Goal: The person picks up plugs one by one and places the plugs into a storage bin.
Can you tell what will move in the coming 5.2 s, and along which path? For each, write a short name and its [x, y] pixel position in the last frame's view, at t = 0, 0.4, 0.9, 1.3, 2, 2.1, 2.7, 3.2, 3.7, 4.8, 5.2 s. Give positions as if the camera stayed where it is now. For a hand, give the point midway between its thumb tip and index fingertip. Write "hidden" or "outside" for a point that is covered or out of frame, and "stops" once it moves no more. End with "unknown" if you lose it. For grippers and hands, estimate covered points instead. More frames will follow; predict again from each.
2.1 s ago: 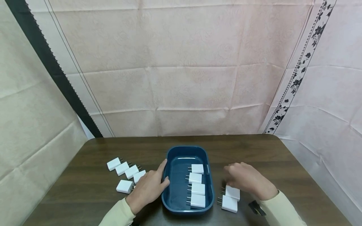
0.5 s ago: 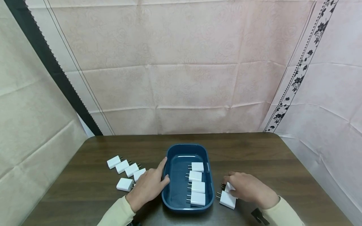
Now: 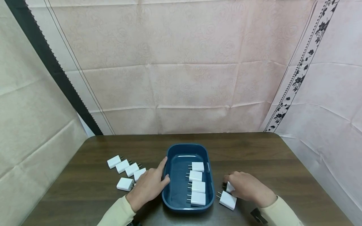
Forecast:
white charger plug: [230, 186] [229, 185] [226, 179] [224, 174] [217, 167] [216, 167] [210, 166] [205, 165] [202, 164] [200, 160] [199, 160]
right hand: [228, 190] [227, 187] [223, 180] [221, 174] [213, 167] [211, 166] [207, 165] [201, 165] [198, 163] [196, 161] [195, 160]

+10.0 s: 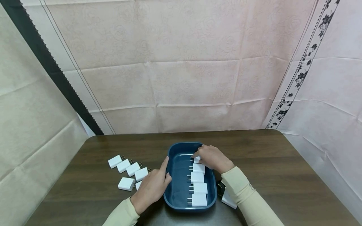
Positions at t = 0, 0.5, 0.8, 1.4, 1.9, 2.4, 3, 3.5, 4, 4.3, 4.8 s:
right hand: [195, 161] [197, 160] [196, 158] [202, 156] [207, 161] [214, 168] [219, 184] [222, 194] [223, 200] [223, 200] [223, 197]

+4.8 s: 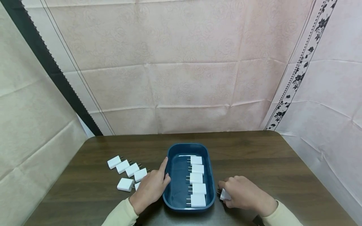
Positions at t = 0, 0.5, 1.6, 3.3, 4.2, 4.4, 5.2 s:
white charger plug: [226, 195] [225, 191] [225, 180] [214, 170] [204, 171] [202, 172] [199, 178]
right hand: [222, 197] [220, 191] [220, 179] [208, 171] [198, 172] [197, 173] [193, 177]

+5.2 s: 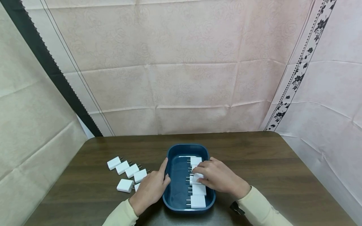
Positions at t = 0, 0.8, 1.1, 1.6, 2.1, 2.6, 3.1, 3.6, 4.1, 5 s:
white charger plug: [137, 187] [137, 187] [137, 187] [137, 187] [137, 187] [137, 187] [137, 187] [143, 187] [146, 189] [149, 184]
right hand: [193, 177] [195, 181] [196, 181] [195, 177] [196, 168] [195, 170] stops

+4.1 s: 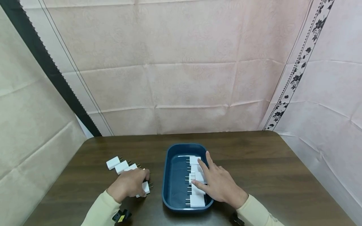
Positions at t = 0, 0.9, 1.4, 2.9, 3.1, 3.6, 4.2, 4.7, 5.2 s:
white charger plug: [145, 188] [149, 183] [150, 178] [158, 173] [162, 176] [169, 183] [172, 189] [174, 193] [174, 193]
left hand: [146, 189] [149, 185] [151, 179] [160, 172] [165, 174] [173, 181] [177, 188] [178, 194] [178, 196]

